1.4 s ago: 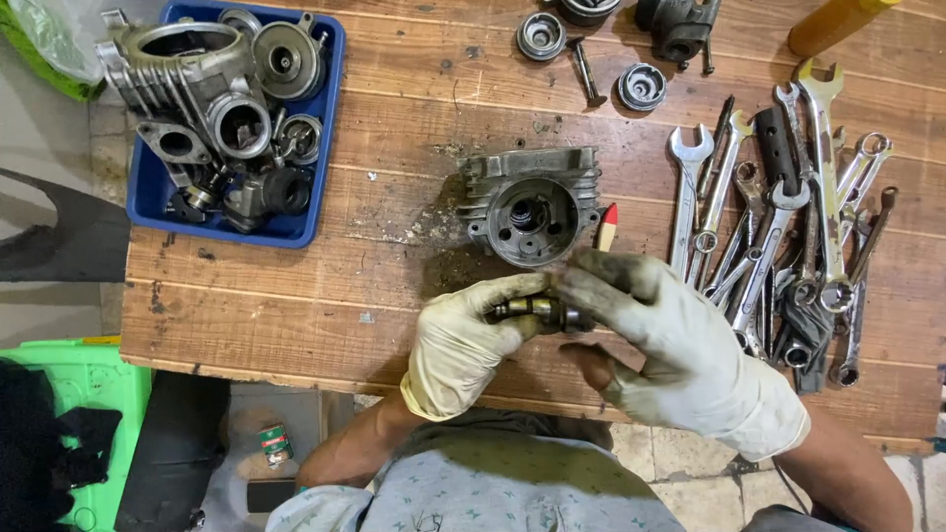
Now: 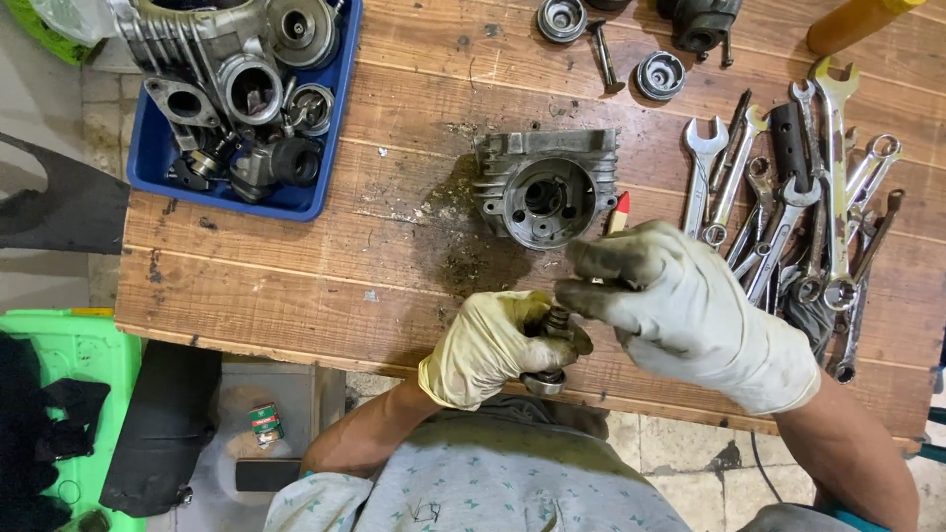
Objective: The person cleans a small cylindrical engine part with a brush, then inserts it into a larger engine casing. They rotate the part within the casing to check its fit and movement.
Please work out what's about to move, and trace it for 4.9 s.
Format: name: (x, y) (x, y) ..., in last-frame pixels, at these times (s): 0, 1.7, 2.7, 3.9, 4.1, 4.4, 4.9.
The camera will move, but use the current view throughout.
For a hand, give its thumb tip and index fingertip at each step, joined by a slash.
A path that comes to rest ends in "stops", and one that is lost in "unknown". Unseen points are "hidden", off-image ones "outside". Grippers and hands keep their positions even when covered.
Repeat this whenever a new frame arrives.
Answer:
steel camshaft with ball bearing: (550, 347) (535, 341) (540, 334) (544, 314) stops
left hand: (576, 350)/(581, 337) (564, 344)/(557, 336) (574, 334)/(556, 317) (578, 321)/(554, 301) (574, 308)/(553, 284) (549, 299)/(546, 293) (585, 313)/(557, 300)
right hand: (626, 294)/(563, 290) (555, 309)/(543, 327) (551, 311)/(534, 296) (579, 298)/(533, 282) (591, 314)/(537, 291) (552, 285)/(530, 289) (558, 290)/(524, 283)

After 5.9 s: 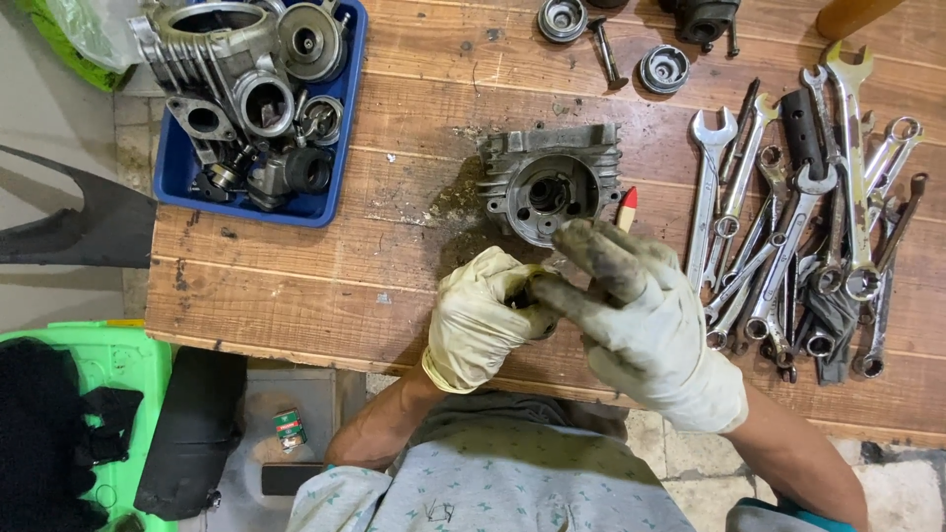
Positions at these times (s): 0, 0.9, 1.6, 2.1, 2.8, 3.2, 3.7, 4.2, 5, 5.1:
steel camshaft with ball bearing: (529, 297) (518, 285) (522, 282) (527, 284) (519, 283) (519, 283) (515, 288) (506, 291) (530, 299) (527, 302)
left hand: (561, 297)/(550, 282) (534, 284)/(530, 262) (527, 269)/(525, 252) (522, 253)/(521, 240) (483, 258)/(488, 249) (476, 251)/(485, 245) (479, 242)/(492, 237) (500, 254)/(519, 253) (519, 262)/(526, 268) (516, 262)/(523, 271)
right hand: (601, 305)/(545, 281) (607, 320)/(584, 285) (569, 329)/(553, 283) (569, 304)/(589, 276) (557, 342)/(541, 304) (559, 343)/(549, 300) (573, 310)/(563, 275) outside (908, 13)/outside (860, 58)/(839, 53)

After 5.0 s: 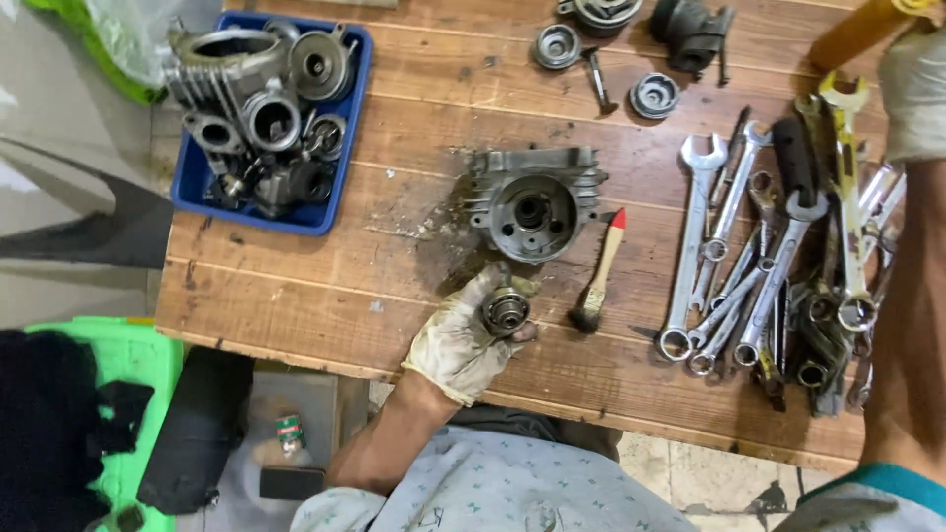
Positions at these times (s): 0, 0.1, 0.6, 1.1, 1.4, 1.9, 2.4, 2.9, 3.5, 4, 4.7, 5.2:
steel camshaft with ball bearing: (506, 309) (503, 311) (510, 329) (504, 317) (500, 307) (499, 313) (502, 311) (500, 305) (487, 279) (495, 285) (488, 290) (495, 284)
left hand: (496, 272)/(503, 278) (494, 272)/(501, 281) (505, 286)/(523, 300) (502, 284)/(511, 280) (488, 267)/(510, 280) (482, 269)/(498, 307) (481, 260)/(519, 297) (476, 278)/(476, 268) (491, 254)/(506, 241) (514, 274)/(501, 254) (511, 290)/(502, 256) (521, 291)/(509, 255)
right hand: (895, 42)/(893, 17) (844, 86)/(824, 80) (538, 333)/(517, 308) (511, 355)/(506, 328) (518, 342)/(506, 317) (546, 349)/(511, 305) (519, 347)/(521, 277) (506, 341)/(489, 252) (477, 304)/(491, 207) (494, 286)/(477, 227) (548, 296)/(511, 281) (529, 352)/(502, 317)

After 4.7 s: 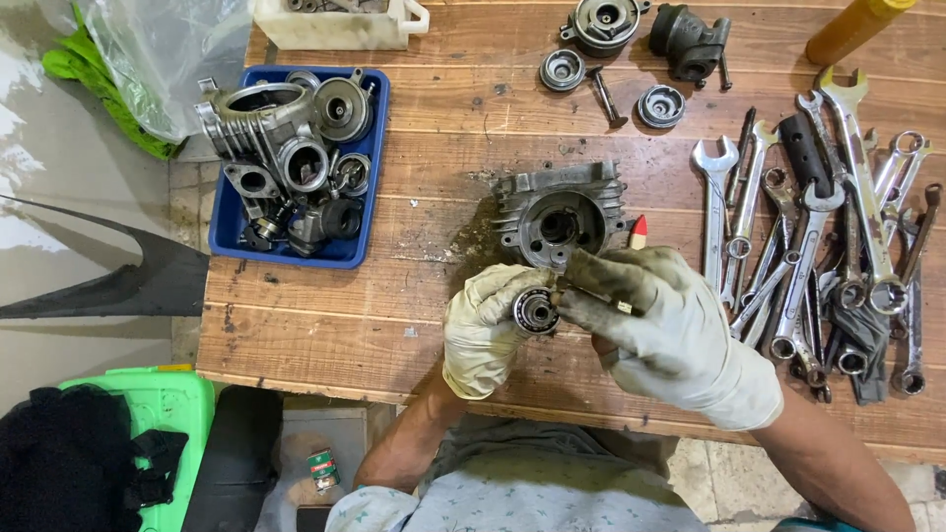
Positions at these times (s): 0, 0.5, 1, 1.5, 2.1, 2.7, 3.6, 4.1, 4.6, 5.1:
steel camshaft with ball bearing: (535, 309) (541, 303) (542, 309) (546, 311) (548, 310) (548, 327) (550, 322) (551, 327) (545, 321) (548, 315)
left hand: (558, 307)/(545, 275) (567, 307)/(551, 274) (570, 301)/(554, 269) (577, 310)/(560, 276) (582, 321)/(564, 284) (576, 336)/(557, 301) (574, 339)/(556, 307) (541, 328)/(563, 333) (544, 316)/(564, 329) (567, 333)/(552, 311)
right hand: (597, 309)/(562, 298) (591, 365)/(559, 334) (592, 352)/(565, 325) (606, 380)/(573, 340) (597, 357)/(587, 340) (572, 379)/(567, 351) (618, 375)/(599, 354) (612, 340)/(580, 312) (620, 338)/(602, 308) (593, 323)/(589, 267)

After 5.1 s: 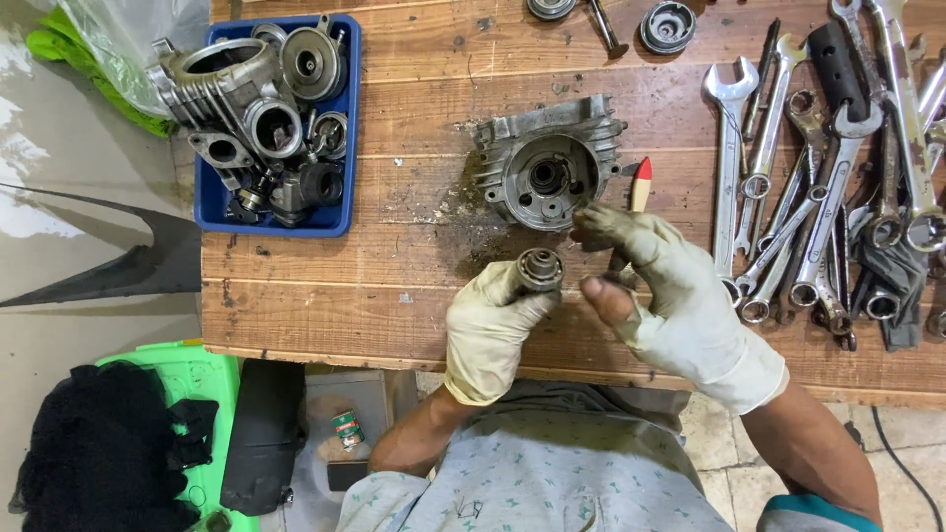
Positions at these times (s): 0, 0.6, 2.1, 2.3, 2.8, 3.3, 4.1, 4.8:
steel camshaft with ball bearing: (538, 273) (550, 277) (564, 272) (580, 253) (626, 205) (585, 182) (554, 180) (528, 179)
left hand: (559, 292)/(542, 269) (562, 294)/(542, 244) (575, 278)/(566, 253) (582, 268)/(574, 249) (465, 224)/(420, 171) (481, 222)/(428, 171) (467, 216)/(429, 179) (488, 196)/(430, 153)
right hand: (580, 280)/(574, 219) (562, 284)/(556, 237) (583, 301)/(608, 244) (593, 275)/(618, 220) (638, 218)/(660, 167) (595, 206)/(610, 146) (528, 195)/(505, 135) (520, 193)/(519, 133)

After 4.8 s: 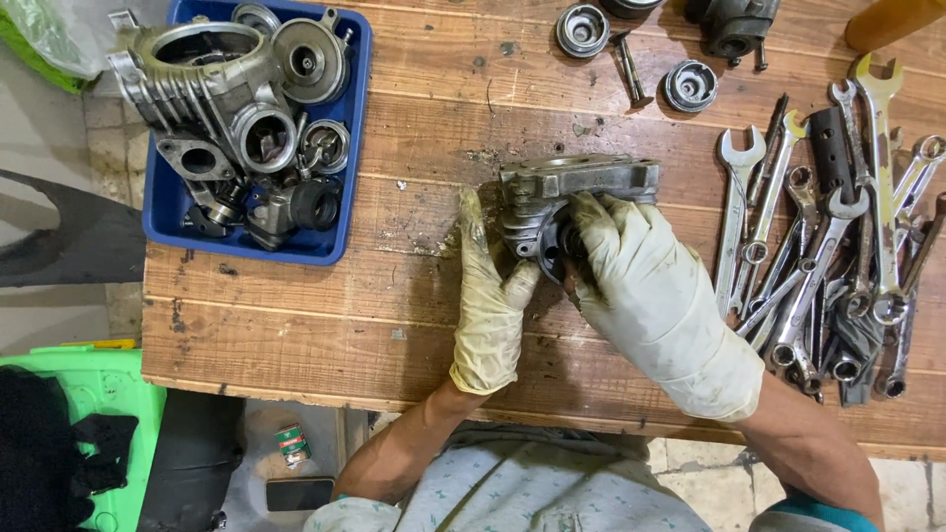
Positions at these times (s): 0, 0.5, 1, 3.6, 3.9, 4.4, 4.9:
left hand: (535, 261)/(465, 201) (551, 256)/(483, 189) (565, 255)/(492, 183) (574, 247)/(501, 198) (572, 252)/(506, 189) (570, 244)/(506, 194) (555, 247)/(494, 198)
right hand: (569, 262)/(578, 202) (592, 258)/(581, 202) (624, 256)/(569, 211) outside/(378, 513) (673, 275)/(753, 205) (623, 228)/(709, 126) (602, 231)/(686, 125)

